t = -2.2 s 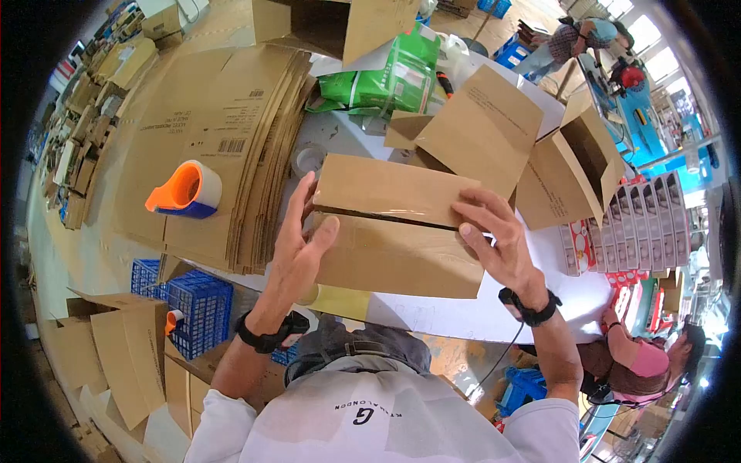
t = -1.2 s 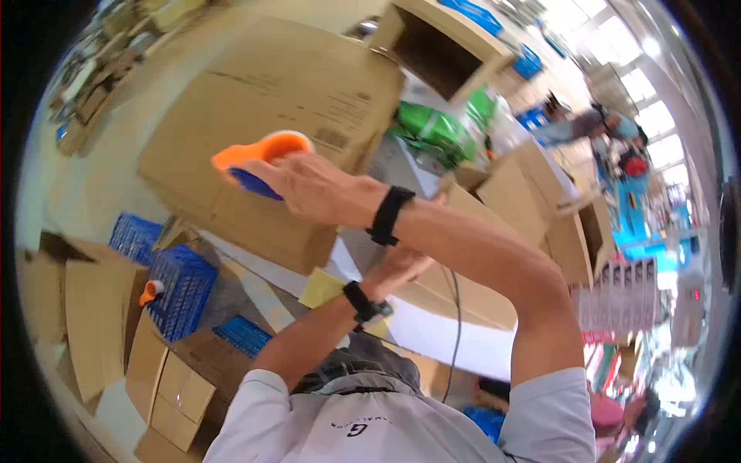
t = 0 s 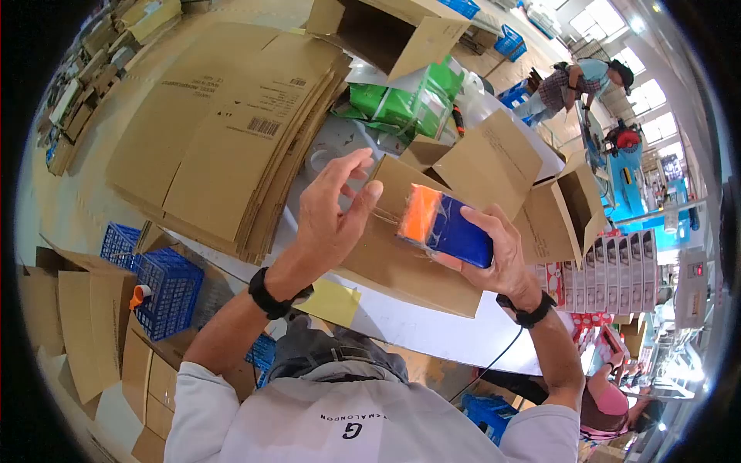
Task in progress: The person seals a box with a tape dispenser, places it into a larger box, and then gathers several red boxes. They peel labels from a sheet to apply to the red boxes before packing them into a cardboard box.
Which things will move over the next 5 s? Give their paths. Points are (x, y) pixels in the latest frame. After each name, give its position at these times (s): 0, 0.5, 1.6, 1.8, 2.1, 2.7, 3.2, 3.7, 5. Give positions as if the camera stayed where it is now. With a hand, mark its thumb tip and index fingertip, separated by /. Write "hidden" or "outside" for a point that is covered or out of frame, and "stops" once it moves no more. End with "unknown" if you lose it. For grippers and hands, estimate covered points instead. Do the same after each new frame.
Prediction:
small taped cardboard box: (405, 249) (405, 249) (401, 244) (415, 253) (413, 249) (453, 246) (439, 255) (379, 243) (342, 376)
orange and blue tape dispenser: (446, 226) (451, 230) (422, 218) (420, 217) (443, 232) (508, 283) (534, 199) (215, 143) (217, 143)
left hand: (377, 187)/(366, 154) (412, 201)/(416, 210) (338, 210)/(339, 192) (376, 194)/(381, 170) (375, 193)/(381, 165) (485, 330)/(488, 300) (457, 295)/(474, 245) (370, 258)/(347, 201) outside
right hand: (451, 257)/(464, 210) (466, 261)/(473, 216) (433, 247)/(426, 196) (436, 246)/(428, 199) (471, 265)/(460, 219) (528, 303)/(522, 281) (560, 216)/(558, 172) (232, 163)/(212, 142) (414, 360)/(380, 344)

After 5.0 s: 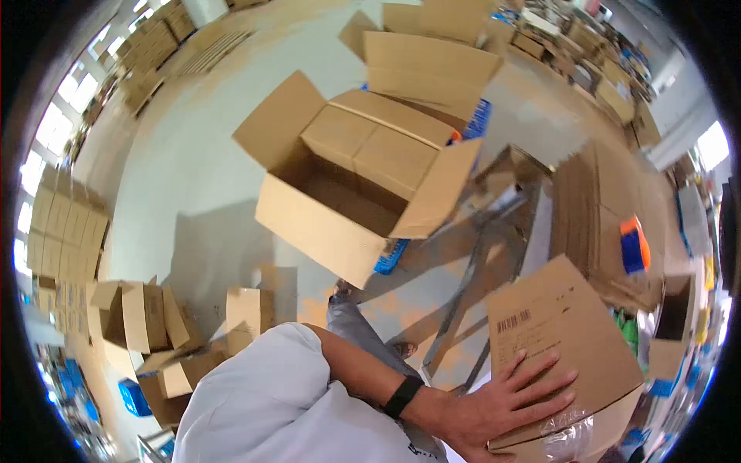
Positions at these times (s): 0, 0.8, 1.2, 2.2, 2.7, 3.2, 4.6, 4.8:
small taped cardboard box: (564, 359) (332, 144) (327, 146) (377, 156) (377, 156) hidden hidden hidden
open empty cardboard box: (595, 427) (595, 427) (595, 427) (595, 427) (595, 427) (595, 427) (617, 432) (615, 433)
left hand: outside/(568, 401) (270, 115)/(263, 97) (259, 116)/(262, 97) (293, 177)/(302, 164) (371, 284)/(379, 279) (504, 391)/(521, 400) (656, 429)/(660, 427) unknown
right hand: (582, 402)/(575, 380) (344, 103)/(347, 119) (322, 115)/(324, 127) (317, 172)/(331, 160) (344, 335)/(359, 330) (365, 409)/(377, 412) (416, 426)/(413, 431) (438, 452)/(439, 457)

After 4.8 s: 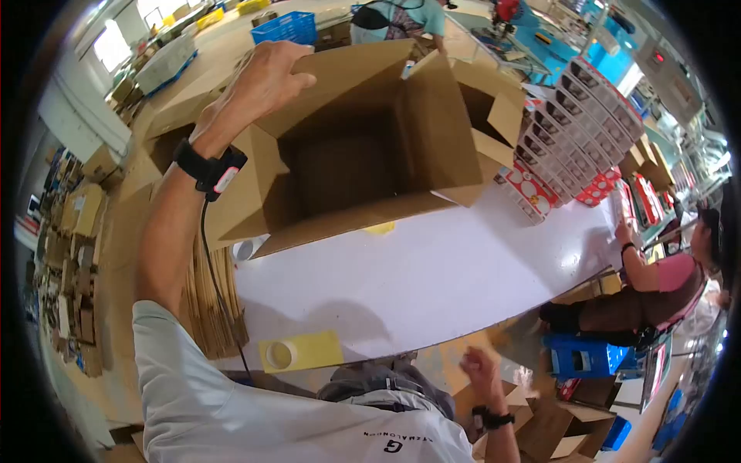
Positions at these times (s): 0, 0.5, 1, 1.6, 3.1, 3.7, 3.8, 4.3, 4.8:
open empty cardboard box: (342, 156) (319, 259) (284, 235) (284, 240) (291, 209) stops
left hand: (308, 75)/(302, 52) (276, 183)/(279, 159) (225, 280)/(215, 232) (221, 278)/(212, 234) (297, 359)/(283, 338) (304, 366)/(293, 340) (303, 362)/(290, 336) (314, 359)/(297, 332) (455, 298)/(448, 277)
right hand: (462, 365)/(468, 350) (409, 256)/(400, 230) (365, 217)/(355, 203) (311, 296)/(299, 265) (412, 357)/(413, 346) (428, 318)/(430, 307) (430, 315)/(432, 303) (494, 269)/(505, 252) (566, 229)/(575, 221)

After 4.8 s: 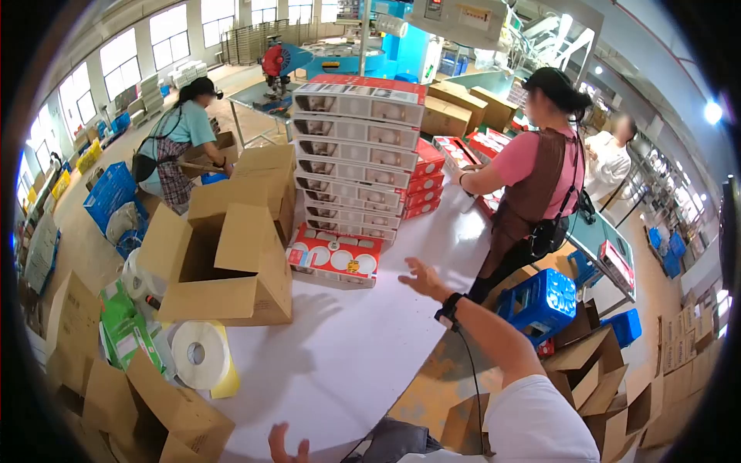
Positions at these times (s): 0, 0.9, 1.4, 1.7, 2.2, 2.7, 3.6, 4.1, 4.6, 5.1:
stack of four red boxes: (357, 127) (357, 127) (357, 127) (360, 124) (369, 132) (417, 207) (351, 385) (363, 389) (371, 375) (301, 423)
left hand: (304, 440)/(285, 427) (316, 172)/(301, 173) (303, 137)/(289, 138) (306, 127)/(292, 137) (311, 131)/(305, 139) (330, 231)/(327, 217) (278, 396)/(288, 384) (334, 379)/(303, 346) (317, 400)/(287, 386) (332, 456)/(323, 444)
right hand: (398, 280)/(405, 260) (451, 142)/(440, 146) (438, 123)/(421, 128) (426, 129)/(409, 139) (435, 128)/(422, 136) (495, 230)/(479, 228) (436, 367)/(434, 355) (436, 382)/(412, 390) (445, 356)/(429, 346) (312, 408)/(284, 378)

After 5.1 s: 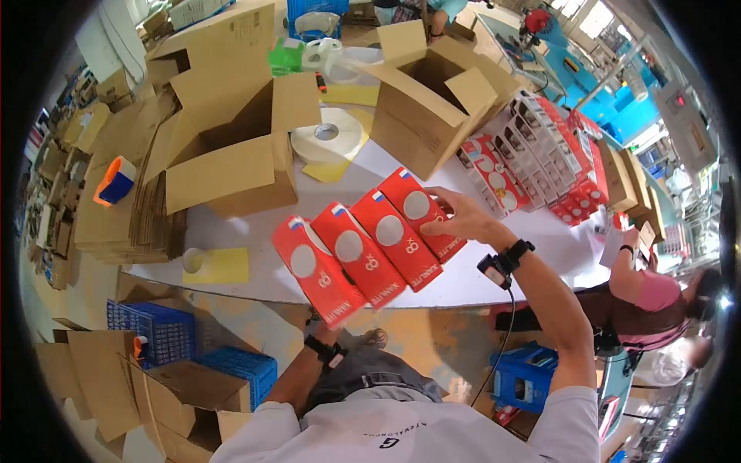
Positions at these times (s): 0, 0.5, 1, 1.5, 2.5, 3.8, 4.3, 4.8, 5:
stack of four red boxes: (368, 245) (364, 209) (362, 219) (354, 218) stops
yellow label sheet: (218, 265) (218, 265) (218, 265) (218, 265) (259, 267) (306, 337) (324, 376) (321, 375) (316, 369)
small tape roll: (193, 260) (193, 260) (193, 260) (193, 260) (183, 235) hidden hidden hidden hidden
left hand: (350, 296)/(351, 282) (339, 279)/(334, 263) (358, 289)/(360, 289) (282, 323)/(282, 315) (195, 257)/(196, 240) (302, 369)/(317, 348) (307, 359)/(308, 350) (300, 384)/(307, 382) (297, 386)/(318, 386)
right hand: (423, 230)/(421, 192) (382, 146)/(376, 144) (338, 142)/(348, 149) (385, 117)/(376, 114) (279, 306)/(270, 294) (321, 367)/(327, 359) (323, 390)/(328, 379) (328, 423)/(307, 422) (324, 413)/(299, 405)

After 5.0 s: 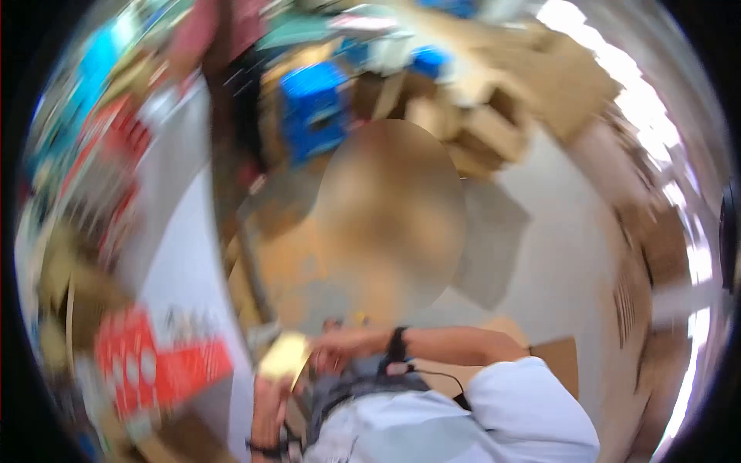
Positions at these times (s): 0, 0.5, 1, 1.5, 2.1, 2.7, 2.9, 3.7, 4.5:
yellow label sheet: (285, 358) (264, 397) (245, 421) (250, 419) (246, 417) (243, 412) (245, 408) (240, 402) (234, 407)
left hand: (291, 376)/(288, 356) (287, 416)/(262, 400) (283, 444)/(247, 432) (282, 441)/(251, 427) (261, 426)/(254, 419) (262, 427)/(260, 424) (255, 426)/(248, 422) (247, 423)/(243, 423) (254, 418)/(257, 420)
right hand: (306, 344)/(312, 368) (298, 390)/(281, 385) (290, 423)/(269, 413) (290, 421)/(268, 407) (282, 423)/(268, 416) (272, 413)/(273, 417) (273, 414)/(274, 417) (265, 410)/(266, 408) (259, 409)/(259, 414)

